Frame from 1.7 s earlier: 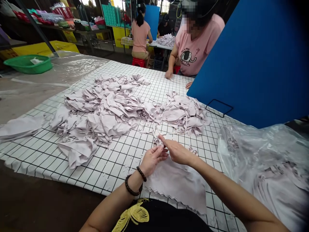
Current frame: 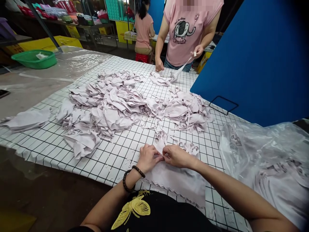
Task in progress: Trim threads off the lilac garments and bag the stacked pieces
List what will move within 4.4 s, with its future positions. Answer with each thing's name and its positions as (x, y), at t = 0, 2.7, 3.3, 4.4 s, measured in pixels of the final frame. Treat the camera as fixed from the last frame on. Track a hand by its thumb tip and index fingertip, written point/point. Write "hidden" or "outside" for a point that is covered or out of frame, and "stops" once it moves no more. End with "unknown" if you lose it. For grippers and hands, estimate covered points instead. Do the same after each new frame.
stack of lilac garments: (178, 173) (198, 144) (198, 144) (182, 173)
clear plastic bag of garments: (268, 169) (286, 175) outside outside
left hand: (164, 158)/(161, 157) (255, 127)/(253, 124) (154, 135)/(144, 132) (117, 179)/(119, 172)
right hand: (166, 157)/(167, 159) outside (248, 186)/(230, 177) (153, 170)/(145, 173)

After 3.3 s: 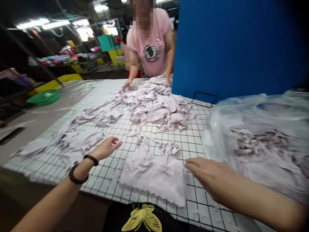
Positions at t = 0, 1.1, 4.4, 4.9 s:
stack of lilac garments: (154, 173) (150, 181) (242, 127) (247, 132)
left hand: (123, 142)/(119, 141) (90, 187)/(96, 181) (220, 116)/(213, 109) (239, 118)/(236, 112)
right hand: (201, 176)/(185, 169) (128, 175)/(122, 180) unknown

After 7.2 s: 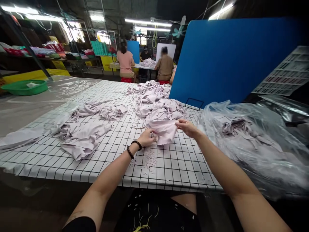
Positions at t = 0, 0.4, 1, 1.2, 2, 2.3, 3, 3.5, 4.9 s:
lilac camisole with straps: (165, 131) (172, 133) (174, 131) (175, 126) (167, 119) (166, 114) (172, 84) (169, 137) (166, 157)
left hand: (154, 138)/(156, 133) (166, 133)/(162, 130) (158, 133)/(158, 129) (154, 120)/(152, 119) (150, 109)/(148, 110) (149, 98)/(146, 100) unknown
right hand: (176, 123)/(177, 125) (181, 138)/(184, 135) (193, 130)/(191, 130) (198, 122)/(199, 120) (189, 116)/(188, 112) (187, 116)/(188, 114) (196, 73)/(195, 73) (194, 140)/(190, 140) (181, 121)/(182, 122)

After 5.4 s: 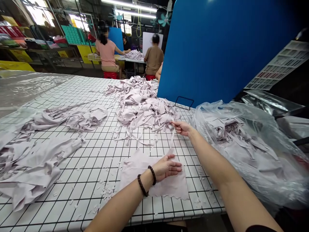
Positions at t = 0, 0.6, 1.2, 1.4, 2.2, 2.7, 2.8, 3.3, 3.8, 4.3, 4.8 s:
left hand: (178, 164)/(174, 156) (167, 161)/(169, 157) (168, 168)/(162, 164) (167, 167)/(163, 165) (167, 164)/(164, 165) (164, 165)/(159, 156) (156, 159)/(153, 154) (142, 154)/(139, 147) (141, 154)/(140, 149) (141, 151)/(140, 149) (137, 146)/(144, 144)
right hand: (173, 122)/(171, 123) (175, 150)/(174, 151) (171, 161)/(171, 163) (168, 163)/(166, 165) (168, 165)/(168, 167) (167, 138)/(161, 134) (155, 137)/(149, 136) (142, 139)/(139, 139) (151, 128)/(155, 127) (151, 125)/(153, 123) (145, 153)/(146, 154)

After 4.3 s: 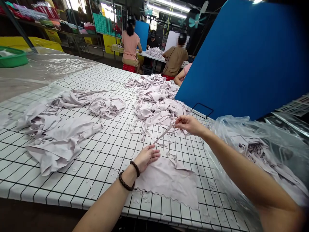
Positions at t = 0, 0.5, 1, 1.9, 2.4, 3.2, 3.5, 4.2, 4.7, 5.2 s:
left hand: (157, 149)/(155, 147) (156, 143)/(162, 143) (167, 158)/(166, 157) (161, 164)/(154, 146) (158, 158)/(155, 157) (157, 164)/(152, 162) (158, 164)/(152, 158) (157, 163)/(153, 160) (154, 161)/(151, 162) (156, 163)/(151, 159)
right hand: (175, 126)/(176, 124) (164, 152)/(163, 153) (158, 150)/(160, 153) (161, 163)/(162, 163) (158, 155)/(157, 152) (157, 158)/(158, 160) (157, 158)/(158, 161) (157, 158)/(157, 161) (157, 164)/(156, 162) (159, 144)/(156, 145)

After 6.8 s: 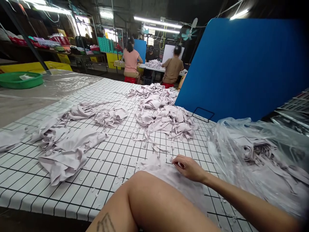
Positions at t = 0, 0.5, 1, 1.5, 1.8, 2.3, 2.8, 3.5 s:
lilac camisole with straps: (162, 128) (162, 128) (162, 135) (161, 136) (183, 120) (207, 115) (186, 113) (181, 122)
right hand: (177, 165)/(174, 166) (167, 131)/(163, 129) (166, 146)/(165, 147) (162, 135)/(164, 135) (191, 113)/(190, 115) (216, 90)/(215, 90) (216, 102)/(207, 104) (209, 129)/(199, 129)

